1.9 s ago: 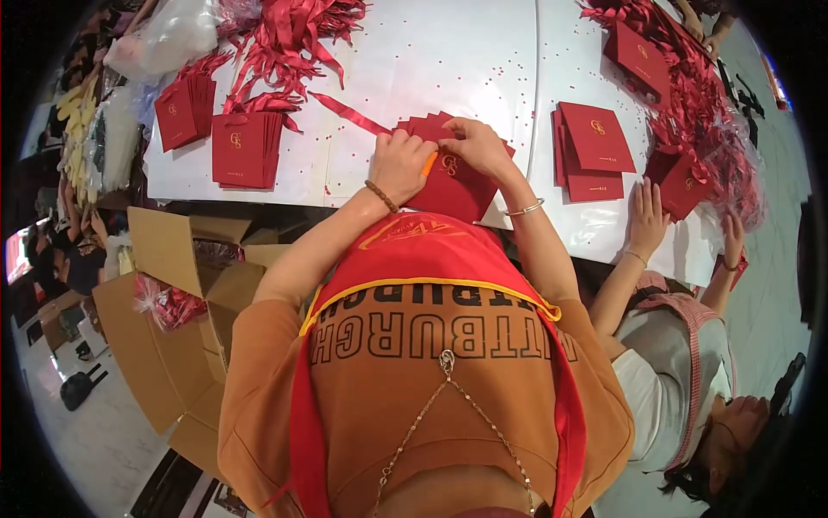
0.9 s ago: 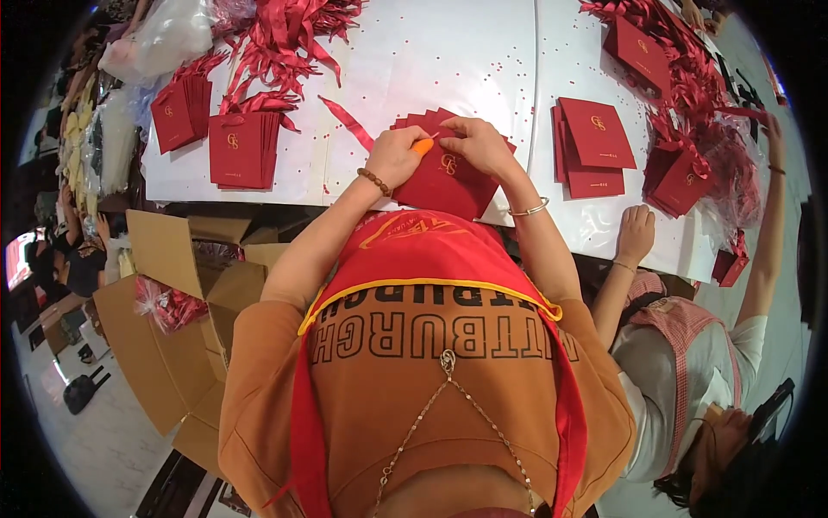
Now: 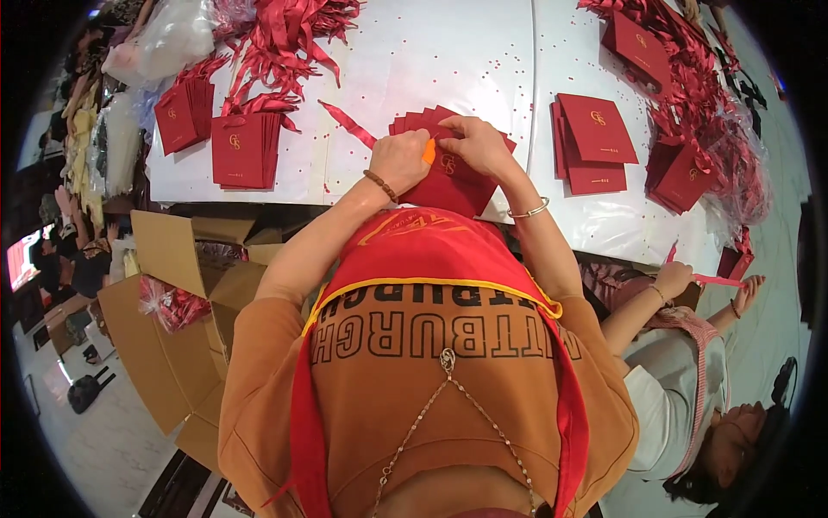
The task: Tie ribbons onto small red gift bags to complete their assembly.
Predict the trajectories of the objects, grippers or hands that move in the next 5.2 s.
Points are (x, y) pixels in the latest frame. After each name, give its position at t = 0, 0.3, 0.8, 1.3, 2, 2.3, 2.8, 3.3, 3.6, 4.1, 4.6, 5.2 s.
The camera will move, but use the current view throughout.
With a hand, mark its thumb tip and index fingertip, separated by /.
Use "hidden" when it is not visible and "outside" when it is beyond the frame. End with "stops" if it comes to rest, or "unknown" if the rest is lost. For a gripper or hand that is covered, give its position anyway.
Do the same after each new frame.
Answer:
red satin ribbon: (352, 126) (353, 126) (354, 127) (352, 132) (346, 138) (382, 166) (374, 166) (389, 147) (389, 150) (413, 147) (386, 159) (390, 162)
left hand: (430, 145)/(420, 145) (428, 140)/(420, 143) (428, 139)/(418, 142) (427, 143)/(417, 145) (431, 145)/(424, 144) (419, 129)/(409, 129) (420, 144)/(415, 148) (336, 109)/(326, 116) (331, 114)/(325, 115) (428, 127)/(432, 124) (450, 148)/(452, 143) (451, 147)/(452, 128)
right hand: (442, 143)/(443, 125) (446, 144)/(444, 126) (444, 145)/(441, 127) (442, 148)/(439, 128) (442, 151)/(439, 132) (435, 156)/(436, 146) (429, 157)/(431, 148) (438, 143)/(444, 129) (435, 142)/(439, 129) (466, 158)/(467, 139) stops

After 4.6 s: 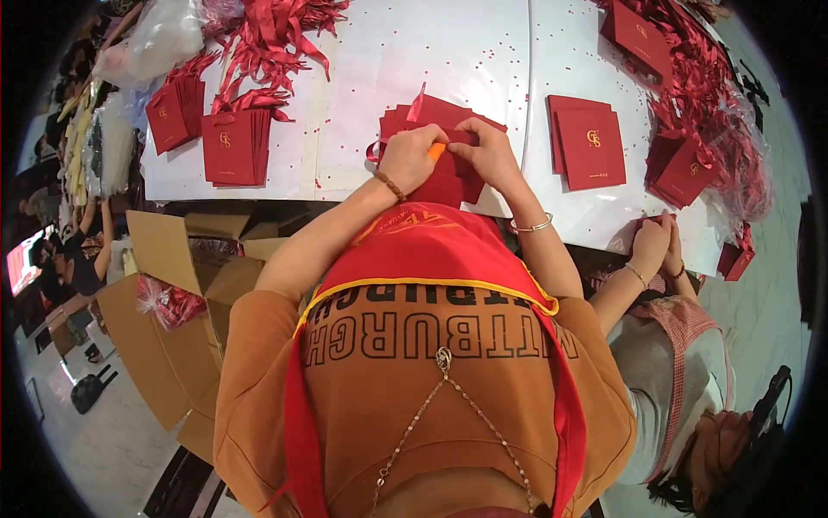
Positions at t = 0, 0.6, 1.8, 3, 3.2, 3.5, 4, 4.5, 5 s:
red paper gift bag with gold logo: (433, 179) (433, 182) (418, 170) (416, 170) (412, 171) (416, 160) (405, 138) (440, 160) (440, 161)
red satin ribbon: (376, 153) (381, 155) (389, 161) (419, 151) (420, 150) (425, 125) (428, 69) (425, 95) (431, 91)
red satin ribbon: hidden hidden hidden hidden hidden hidden hidden (307, 53) (341, 83)
left hand: (442, 141)/(444, 136) (442, 140)/(444, 120) (428, 131)/(424, 142) (439, 94)/(437, 103) (443, 90)/(440, 99) (401, 31)/(411, 37) (416, 108)/(428, 103) (328, 81)/(334, 66) (388, 134)/(391, 129)
right hand: (453, 147)/(460, 131) (455, 150)/(457, 134) (430, 157)/(441, 137) (444, 156)/(451, 141) (434, 165)/(442, 144) (449, 158)/(459, 133) (469, 121)/(467, 100) (471, 127)/(469, 120) (439, 124)/(440, 115)

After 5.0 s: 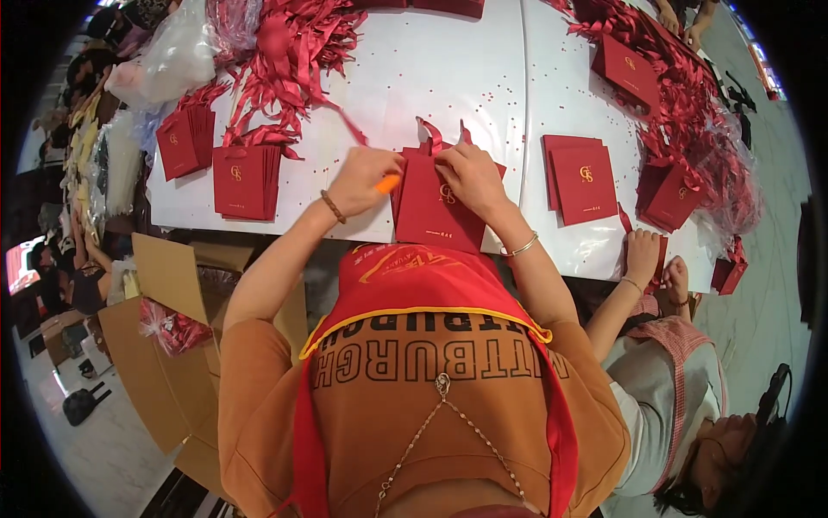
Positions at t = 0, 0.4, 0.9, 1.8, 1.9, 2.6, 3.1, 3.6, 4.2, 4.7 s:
red satin ribbon: (433, 135) (435, 136) (439, 140) (440, 139) (439, 139) (432, 145) (461, 152) (434, 146) (465, 151) (431, 139)
red satin ribbon: (349, 126) (378, 135) (376, 143) (378, 142) (378, 142) (404, 190) (401, 182) (402, 175) (413, 190) (396, 193)
left hand: (394, 176)/(397, 171) (406, 176)/(415, 171) (425, 178)/(426, 171) (431, 173)/(431, 172) (431, 172)/(430, 167) (431, 163)/(416, 165) (421, 134)/(421, 140) (381, 120)/(369, 122) (431, 161)/(433, 158) (449, 178)/(452, 173)
right hand: (441, 166)/(442, 158) (438, 176)/(443, 159) (438, 181)/(441, 162) (441, 181)/(440, 162) (441, 180)/(438, 161) (440, 187)/(446, 178) (432, 187)/(431, 177) (438, 177)/(443, 168) (467, 189)/(472, 171) (462, 187)/(468, 170)

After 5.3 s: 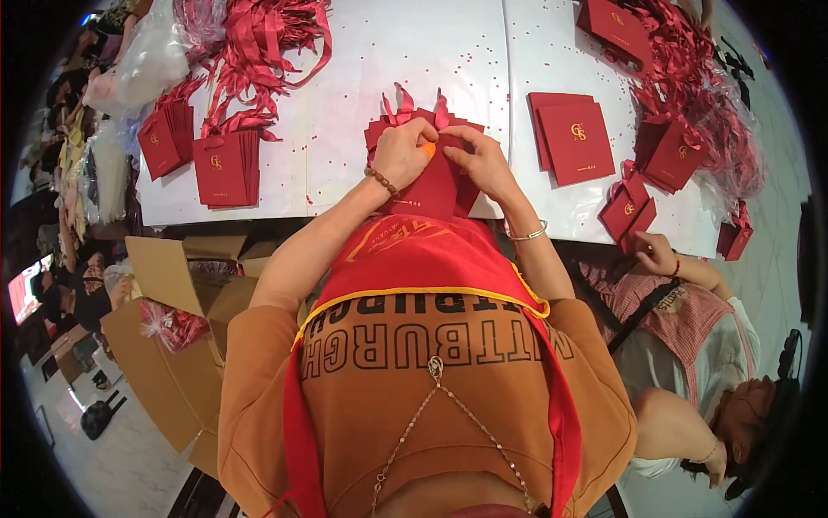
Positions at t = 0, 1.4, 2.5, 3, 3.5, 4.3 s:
red paper gift bag with gold logo: (422, 180) (412, 184) (409, 183) (401, 180) (382, 175) (212, 174)
red satin ribbon: (405, 104) (435, 120) (422, 115) (421, 120) (358, 121) (211, 125)
red satin ribbon: hidden (406, 181) (388, 171) (392, 162) (389, 146) (208, 143)
left hand: (429, 143)/(430, 136) (422, 153)/(424, 130) (414, 143)/(412, 147) (389, 97)/(395, 104) (354, 54)/(364, 55) (184, 141)/(181, 138)
right hand: (447, 151)/(443, 135) (443, 156)/(441, 138) (433, 158)/(426, 146) (435, 151)/(431, 134) (419, 162)/(412, 133) (390, 136)/(389, 113)

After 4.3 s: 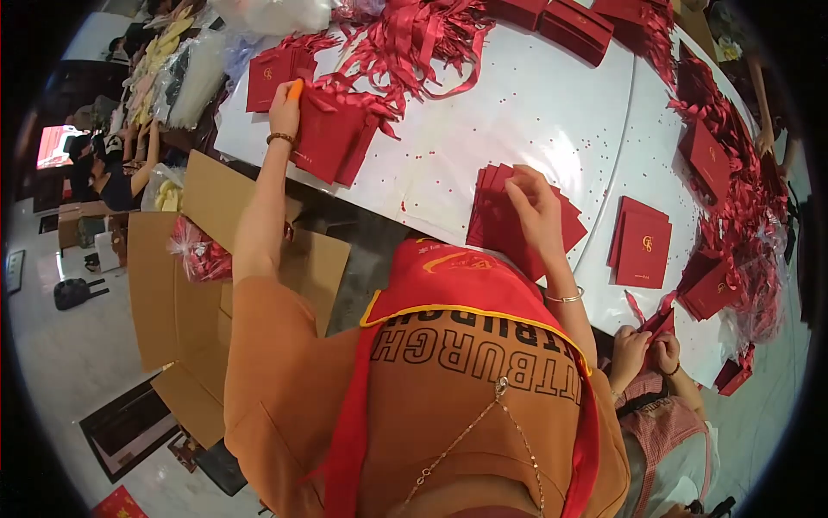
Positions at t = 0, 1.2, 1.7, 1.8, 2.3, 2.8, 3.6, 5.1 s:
red paper gift bag with gold logo: (528, 233) (526, 234) (520, 227) (523, 228) (517, 227) (516, 222) (513, 224) (514, 233)
red satin ribbon: hidden (470, 108) (429, 161) (427, 165) (411, 182) (415, 189) (419, 192) (423, 192)
left hand: (302, 88)/(299, 84) (448, 146)/(459, 135) (472, 101)/(468, 95) (471, 101)/(471, 96) (501, 183)/(509, 181) (502, 190)/(510, 185) (507, 190)/(512, 184) (515, 197)/(520, 188)
right hand: (510, 186)/(515, 165) (519, 213)/(532, 199) (537, 215)/(541, 205) (542, 217)/(545, 206) (529, 207)/(535, 195) (528, 194)/(531, 184) (519, 201)/(522, 186) (522, 203)/(521, 188)

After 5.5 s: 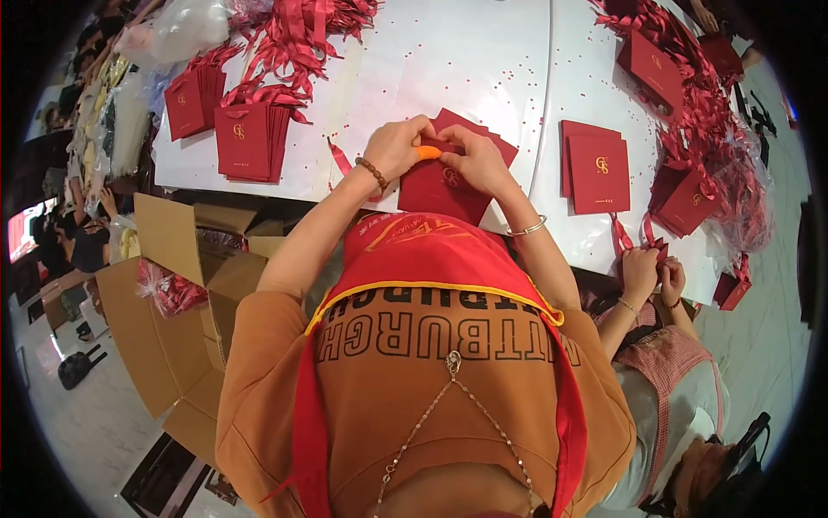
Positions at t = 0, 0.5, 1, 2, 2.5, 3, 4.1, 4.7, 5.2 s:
red satin ribbon: (342, 159) (373, 201) (387, 183) (395, 183) (427, 121) (424, 128) (420, 128) (427, 195) (420, 190)
left hand: (435, 150)/(427, 138) (422, 150)/(416, 149) (401, 89)/(391, 93) (438, 136)/(436, 133) (438, 142)/(446, 134) (459, 156)/(458, 151) (460, 161)/(460, 143) (452, 147)/(444, 152) (454, 120)/(447, 126)
right hand: (441, 152)/(443, 139) (434, 168)/(436, 157) (441, 154)/(444, 143) (465, 168)/(470, 145) (478, 170)/(480, 151) (474, 164)/(480, 154) (473, 167)/(472, 153) (466, 165)/(464, 152) (465, 168)/(464, 158)

